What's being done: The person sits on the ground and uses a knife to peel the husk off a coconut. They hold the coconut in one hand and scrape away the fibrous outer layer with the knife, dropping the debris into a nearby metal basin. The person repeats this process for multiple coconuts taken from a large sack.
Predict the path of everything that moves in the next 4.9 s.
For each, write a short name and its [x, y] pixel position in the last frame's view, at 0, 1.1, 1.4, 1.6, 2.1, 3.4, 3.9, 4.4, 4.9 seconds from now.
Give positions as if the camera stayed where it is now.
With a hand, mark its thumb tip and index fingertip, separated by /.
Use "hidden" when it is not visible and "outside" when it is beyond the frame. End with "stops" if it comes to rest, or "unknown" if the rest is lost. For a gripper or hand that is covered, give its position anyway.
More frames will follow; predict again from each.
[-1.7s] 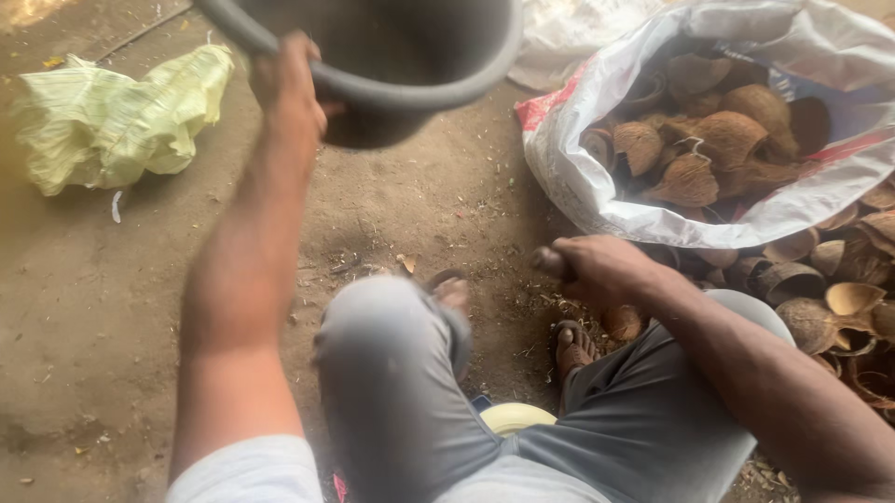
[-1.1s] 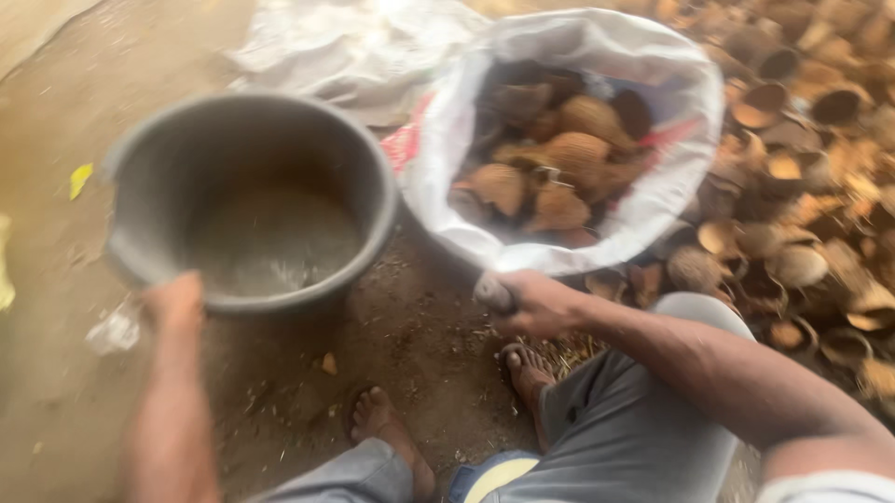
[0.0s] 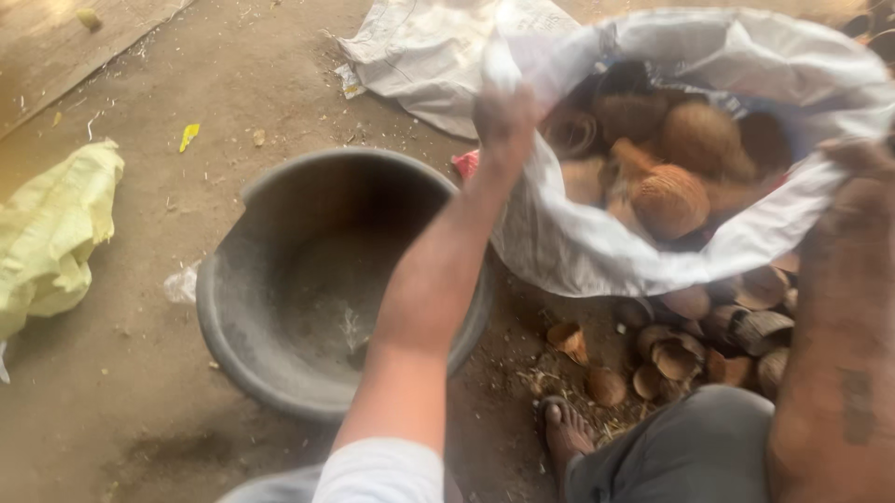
grey round basin: [343, 284] [343, 284] [343, 284] [297, 311] [384, 375] [587, 199] [582, 222] [604, 223] [603, 230]
printed white sack of coconuts: [678, 154] [328, 94] [368, 99] [373, 119] stops
knife: hidden hidden [488, 220] [441, 276] [484, 240] [703, 280] [707, 296] [709, 283] [680, 230]
left hand: [521, 79]/[508, 80] [173, 64]/[172, 52] [250, 87]/[233, 81] [310, 122]/[268, 122] [350, 255]/[318, 226] [520, 275]/[512, 274] [524, 303]/[490, 304] [531, 284]/[521, 283] [521, 291]/[500, 291]
right hand: [830, 161]/[842, 156] [599, 79]/[601, 78] [484, 246]/[476, 231] [420, 292]/[439, 283] [449, 259]/[467, 236] [667, 282]/[691, 272] [672, 304]/[690, 302] [692, 296]/[719, 289] [655, 258]/[674, 242]

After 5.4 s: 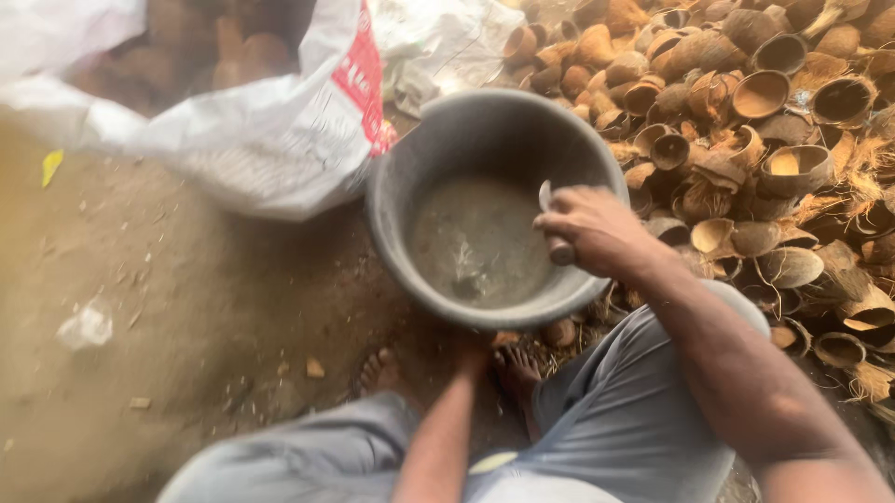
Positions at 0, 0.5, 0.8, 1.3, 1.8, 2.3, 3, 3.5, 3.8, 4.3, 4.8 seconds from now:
printed white sack of coconuts: [210, 98] [210, 98] [210, 98] [341, 46] [280, 56] [245, 169] [253, 207] [257, 157] [273, 170] [272, 183] [272, 183]
knife: [554, 231] [526, 241] [627, 201] [555, 246] [436, 94] hidden hidden hidden hidden [421, 298] [417, 331]
left hand: [437, 262]/[427, 265] [545, 243]/[535, 245] [599, 331]/[585, 327] [312, 121]/[303, 119] [191, 38]/[87, 3] [134, 221]/[112, 230] [238, 278]/[215, 290] [184, 237]/[169, 243] [229, 264]/[222, 278] [282, 242]/[269, 236] [241, 219]/[216, 197]
right hand: [549, 252]/[535, 226] [535, 254]/[512, 231] [607, 214]/[605, 195] [566, 264]/[561, 244] [403, 48]/[418, 72] [362, 159]/[374, 146] [358, 222]/[364, 196] [340, 175]/[369, 168] [344, 218]/[359, 197] [404, 309]/[410, 299] [404, 350]/[412, 335]

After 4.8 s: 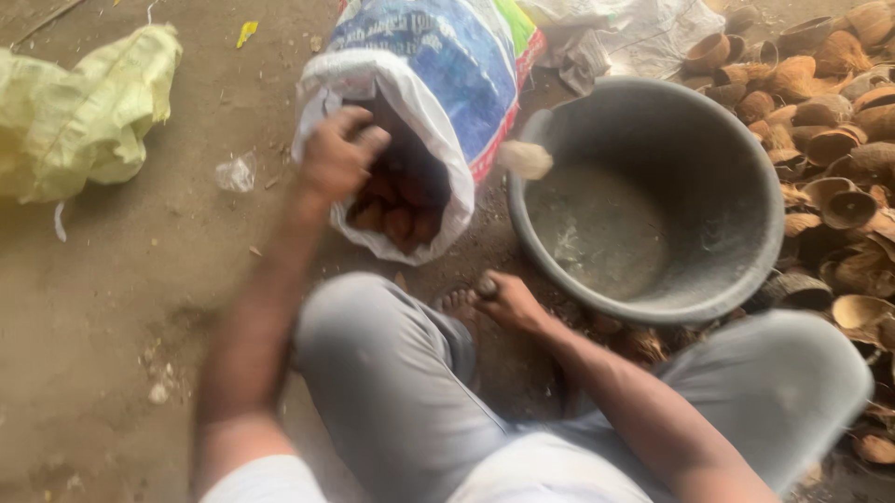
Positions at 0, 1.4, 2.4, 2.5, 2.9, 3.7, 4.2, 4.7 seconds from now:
knife: [487, 289] [584, 231] [594, 231] [587, 227] [601, 222] [608, 231] [588, 270] [585, 285]
brown coconut with broken opening: hidden [366, 195] [566, 224] [564, 229] [567, 229] [553, 214] [539, 215] [564, 236]
small coconut piece: [524, 159] [653, 277] stops
left hand: [387, 129]/[370, 105] [334, 185]/[351, 170] [560, 202]/[560, 201] [557, 201]/[562, 205] [580, 202]/[539, 216] [550, 194]/[546, 190] [520, 183]/[534, 181] [566, 212]/[570, 205]
right hand: [470, 301]/[480, 292] [581, 224]/[564, 231] [591, 245]/[593, 226] [591, 243]/[589, 233] [594, 240]/[590, 248] [590, 228]/[588, 224] [567, 273]/[575, 239] [564, 281]/[571, 272]

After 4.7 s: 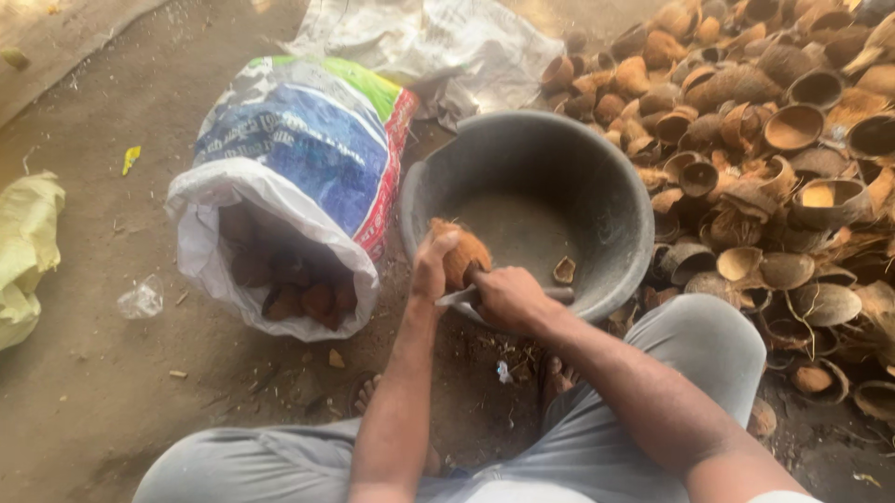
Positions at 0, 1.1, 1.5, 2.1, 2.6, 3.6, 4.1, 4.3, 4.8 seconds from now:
knife: [496, 293] [510, 303] [479, 292] [510, 299] [483, 293] [467, 274] [488, 282] [494, 296] [474, 258]
brown coconut with broken opening: [460, 256] [407, 232] [403, 237] [434, 245] [432, 238] [433, 242] [445, 242] [444, 249] [415, 235]
left hand: [452, 235]/[459, 226] [373, 212]/[397, 205] [365, 217]/[389, 209] [419, 222]/[435, 216] [421, 212]/[418, 218] [413, 220]/[408, 229] [436, 220]/[447, 217] [439, 227]/[433, 222] [384, 216]/[415, 213]
right hand: [476, 296]/[481, 285] [482, 275]/[480, 270] [478, 300]/[468, 293] [498, 294]/[491, 287] [479, 292]/[478, 289] [463, 276]/[469, 278] [481, 290]/[482, 289] [488, 293]/[486, 289] [482, 266]/[485, 278]

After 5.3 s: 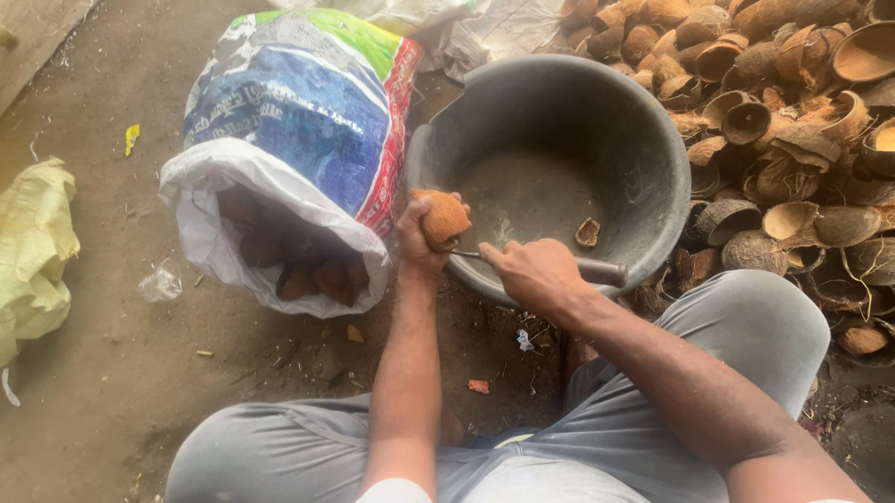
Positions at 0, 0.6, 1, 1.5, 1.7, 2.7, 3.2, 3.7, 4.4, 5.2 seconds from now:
knife: [531, 263] [496, 262] [539, 259] [543, 271] [509, 272] [543, 275] [510, 277] [501, 268] [520, 282] [548, 270]
brown coconut with broken opening: [442, 218] [433, 218] [451, 220] [466, 235] [467, 235] [461, 220] [464, 221] [447, 215] [447, 226] [453, 224]
left hand: [427, 197]/[439, 187] [414, 196]/[431, 187] [439, 190]/[449, 187] [461, 204]/[468, 208] [447, 205]/[459, 206] [446, 199]/[462, 189] [452, 202]/[456, 195] [425, 195]/[417, 195] [425, 203]/[422, 200] [441, 209]/[437, 189]
right hand: [510, 262]/[489, 245] [491, 282]/[495, 249] [503, 260]/[487, 235] [509, 270]/[501, 253] [502, 261]/[496, 256] [505, 266]/[511, 269] [500, 275]/[499, 275] [488, 263]/[492, 265] [488, 263]/[488, 263] [503, 254]/[498, 246]

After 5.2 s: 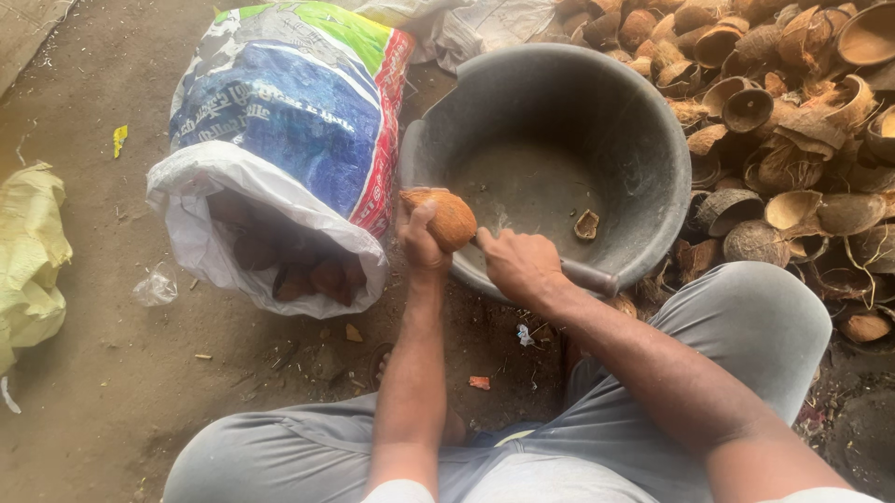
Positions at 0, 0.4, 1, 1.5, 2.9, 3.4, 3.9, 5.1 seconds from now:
knife: [543, 264] [540, 271] [537, 252] [538, 259] [548, 266] [518, 262] [543, 258] [543, 251]
left hand: [431, 204]/[427, 184] [432, 207]/[433, 193] [412, 197]/[423, 183] [430, 202]/[439, 186] [435, 207]/[443, 193] [425, 205]/[442, 194] [418, 198]/[434, 192] [426, 199]/[428, 183]
right hand: [496, 248]/[491, 240] [501, 259]/[483, 250] [498, 240]/[484, 233] [502, 248]/[476, 242] [500, 258]/[496, 263] [482, 259]/[472, 255] [491, 253]/[483, 252] [503, 239]/[503, 236]

